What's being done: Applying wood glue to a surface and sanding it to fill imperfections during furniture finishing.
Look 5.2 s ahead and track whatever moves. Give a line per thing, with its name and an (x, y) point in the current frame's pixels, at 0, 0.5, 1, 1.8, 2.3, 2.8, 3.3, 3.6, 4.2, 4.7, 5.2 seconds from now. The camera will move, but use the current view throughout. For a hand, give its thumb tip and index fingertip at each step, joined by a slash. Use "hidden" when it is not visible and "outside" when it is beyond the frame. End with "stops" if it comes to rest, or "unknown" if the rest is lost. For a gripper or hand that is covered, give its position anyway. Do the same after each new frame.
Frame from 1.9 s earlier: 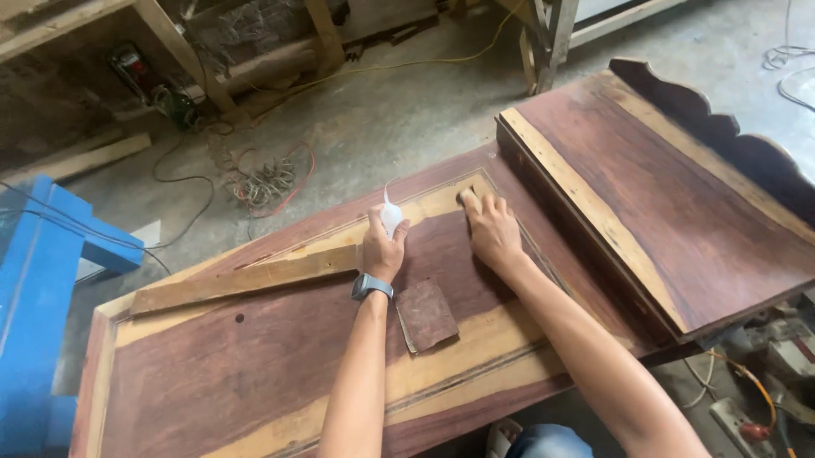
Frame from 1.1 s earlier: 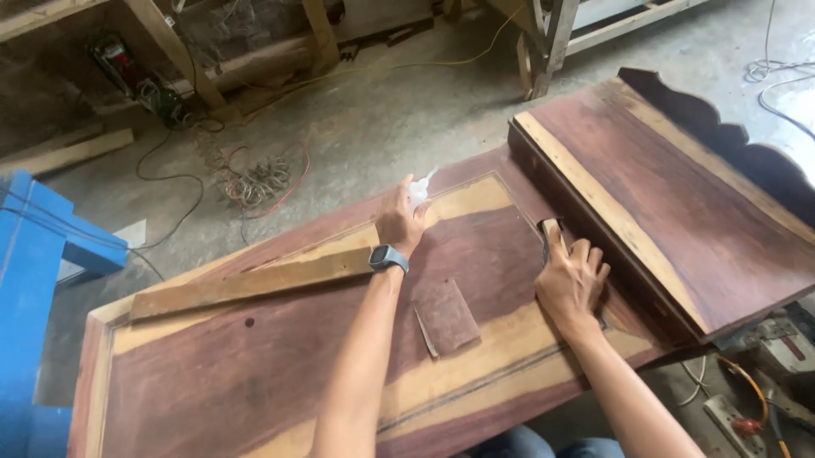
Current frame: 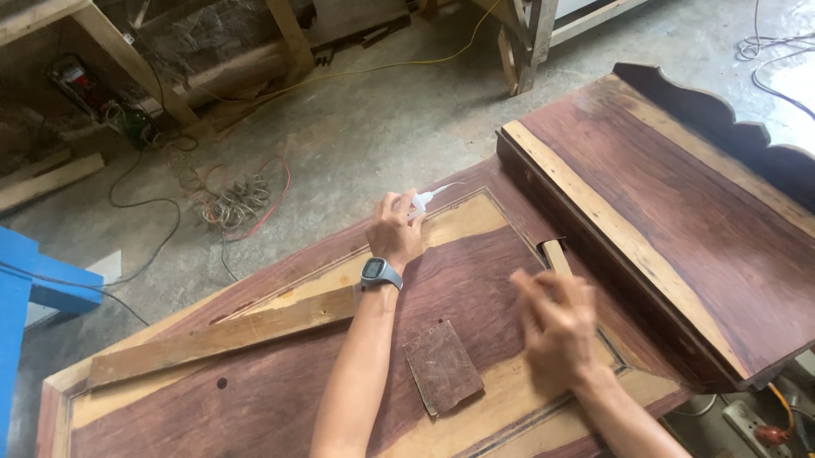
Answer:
right hand: (523, 297)/(514, 275) (481, 332)/(474, 311) (431, 380)/(459, 324) (432, 374)/(458, 324) stops

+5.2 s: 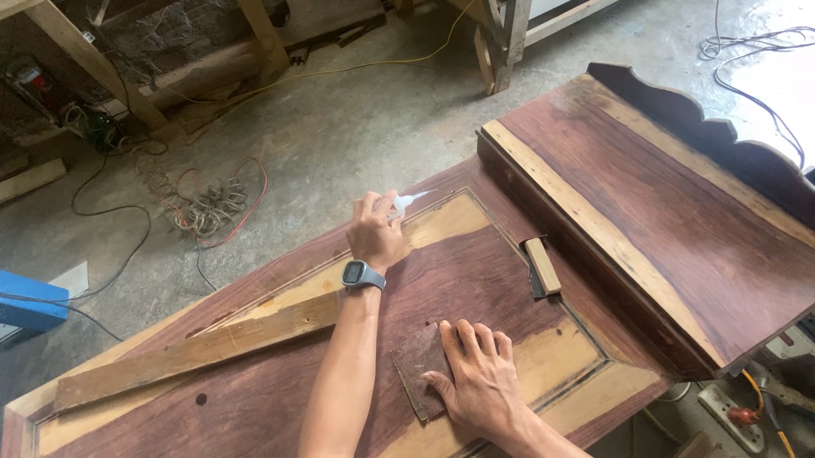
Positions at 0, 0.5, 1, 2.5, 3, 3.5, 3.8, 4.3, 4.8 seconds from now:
white glue bottle with thin nozzle: (399, 205) (393, 209) (389, 212) (366, 202) (366, 200) (368, 202) (365, 202) (364, 198) (362, 193)
reddish-brown sandpaper piece: (425, 369) (426, 370) (426, 370) (446, 238) (445, 216) (454, 260) (452, 237) (453, 236) (444, 206)
left hand: (393, 216)/(398, 197) (391, 221)/(392, 200) (386, 226)/(386, 203) (384, 200)/(359, 195) (385, 199)/(360, 196) (384, 197)/(360, 194) (381, 198)/(357, 195) stops
right hand: (422, 375)/(445, 326) (421, 375)/(445, 326) (422, 376)/(445, 326) (457, 259)/(444, 234) (459, 227)/(443, 207) (465, 262)/(441, 246) (468, 246)/(446, 228) (474, 242)/(440, 229) (457, 213)/(440, 208)

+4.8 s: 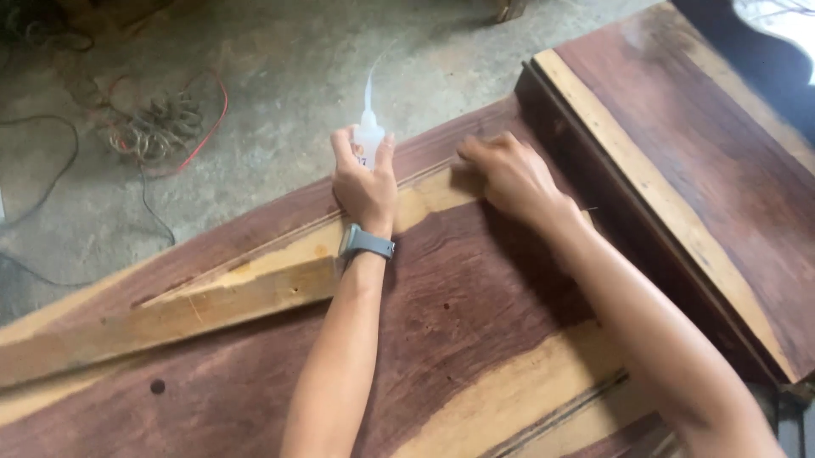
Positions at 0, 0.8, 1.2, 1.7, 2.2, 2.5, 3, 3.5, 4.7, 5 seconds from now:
white glue bottle with thin nozzle: (368, 141) (368, 139) (369, 141) (376, 151) (378, 147) (377, 147) (392, 154) (392, 153) (408, 159) (407, 159)
reddish-brown sandpaper piece: (467, 165) (474, 145) (474, 152) (487, 177) (484, 182) (481, 179) (476, 194) (474, 162) (486, 209) (486, 208)
left hand: (389, 144)/(361, 140) (391, 145)/(362, 140) (391, 146)/(363, 140) (395, 145)/(366, 138) (399, 146)/(369, 138) (399, 144)/(370, 136) (411, 147)/(384, 136) (416, 158)/(390, 138) (409, 176)/(406, 145) (408, 176)/(407, 146)
right hand: (483, 176)/(460, 167) (503, 174)/(470, 152) (501, 181)/(474, 158) (518, 193)/(483, 166) (513, 193)/(479, 171) (511, 196)/(475, 174) (504, 206)/(466, 177) (489, 190)/(472, 164) (505, 232)/(478, 199) (503, 231)/(478, 200)

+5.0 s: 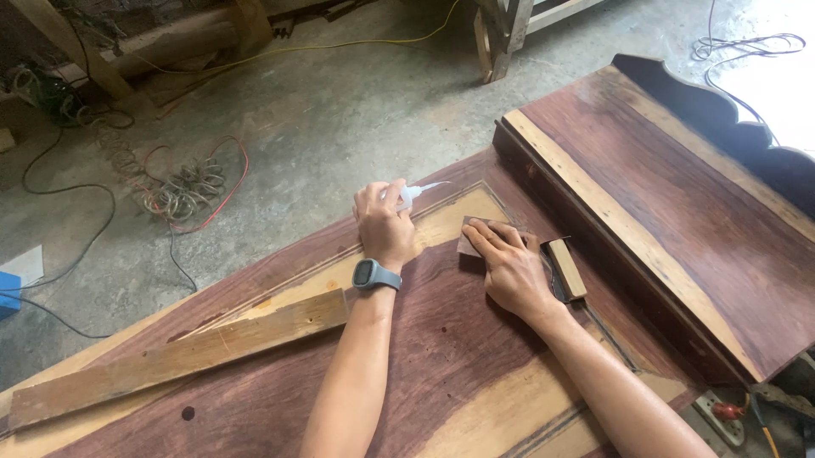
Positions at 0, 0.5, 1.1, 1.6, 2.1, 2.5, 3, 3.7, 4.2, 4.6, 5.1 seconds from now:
white glue bottle with thin nozzle: (404, 197) (403, 197) (404, 195) (406, 195) (407, 194) (401, 198) (383, 196) (379, 193) (378, 193) (376, 194) (379, 200)
reddish-brown sandpaper piece: (474, 237) (474, 238) (474, 238) (474, 237) (474, 238) (473, 236) (469, 174) (463, 182) (462, 219) (463, 221) (469, 192)
left hand: (405, 212)/(402, 186) (404, 212)/(402, 187) (401, 210)/(403, 186) (402, 209)/(404, 187) (401, 209)/(405, 187) (401, 212)/(396, 188) (401, 203)/(378, 183) stops
right hand: (491, 256)/(467, 229) (490, 257)/(466, 229) (489, 256)/(467, 232) (490, 256)/(467, 231) (490, 257)/(467, 231) (490, 254)/(467, 229) (484, 182)/(466, 177) (488, 199)/(459, 182) (488, 222)/(456, 216) (483, 221)/(463, 207) (486, 200)/(469, 196)

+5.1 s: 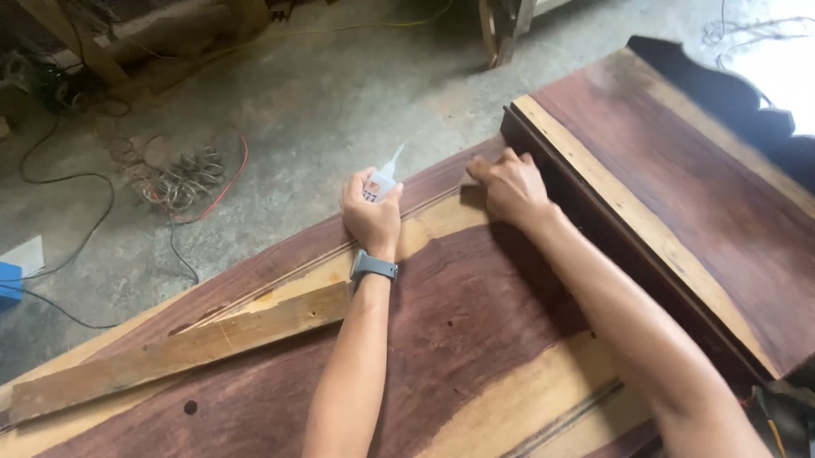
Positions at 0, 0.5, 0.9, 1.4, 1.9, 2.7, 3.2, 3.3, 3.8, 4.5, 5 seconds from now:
white glue bottle with thin nozzle: (378, 186) (378, 180) (377, 183) (374, 179) (375, 180) (380, 178) (379, 179) (379, 176) (377, 174) (380, 170) (396, 181)
reddish-brown sandpaper piece: (472, 176) (474, 195) (474, 196) (478, 220) (472, 228) (463, 211) (465, 179) (482, 146) (464, 180) (477, 180) (459, 261)
left hand: (397, 183)/(371, 169) (397, 181)/(372, 168) (397, 180)/(371, 166) (396, 180)/(371, 167) (397, 179)/(372, 166) (398, 179)/(373, 165) (401, 179)/(375, 166) (400, 179)/(374, 166) (400, 177)/(374, 162) (400, 176)/(374, 161) (410, 191)/(396, 164)
right hand: (490, 184)/(472, 181) (492, 206)/(466, 198) (489, 207)/(467, 196) (489, 232)/(470, 212) (484, 238)/(476, 219) (465, 216)/(456, 198) (486, 184)/(478, 181) (484, 170)/(480, 160) (461, 192)/(466, 174) (475, 202)/(463, 187) (462, 287)/(451, 252)

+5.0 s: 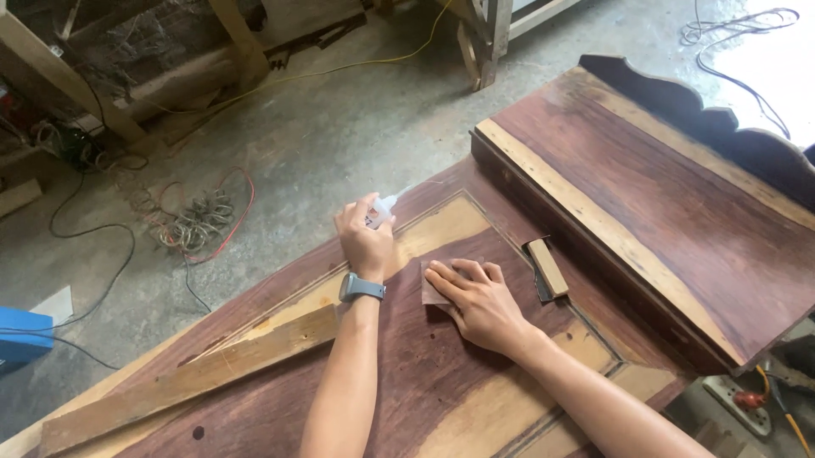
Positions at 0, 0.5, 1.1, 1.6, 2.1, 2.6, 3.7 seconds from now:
white glue bottle with thin nozzle: (378, 212) (384, 213) (378, 219) (376, 223) (376, 225) (374, 225) (355, 211)
reddish-brown sandpaper piece: (438, 282) (438, 282) (439, 282) (438, 281) (438, 282) (440, 278) (450, 234)
left hand: (393, 220)/(376, 197) (393, 226)/(384, 201) (388, 232)/(380, 208) (384, 237)/(378, 214) (381, 237)/(377, 215) (378, 238)/(374, 216) (372, 205)/(345, 199)
right hand: (442, 307)/(430, 274) (441, 307)/(430, 275) (441, 307)/(430, 274) (442, 306)/(429, 273) (442, 307)/(430, 273) (450, 298)/(433, 268) (472, 245)/(443, 228)

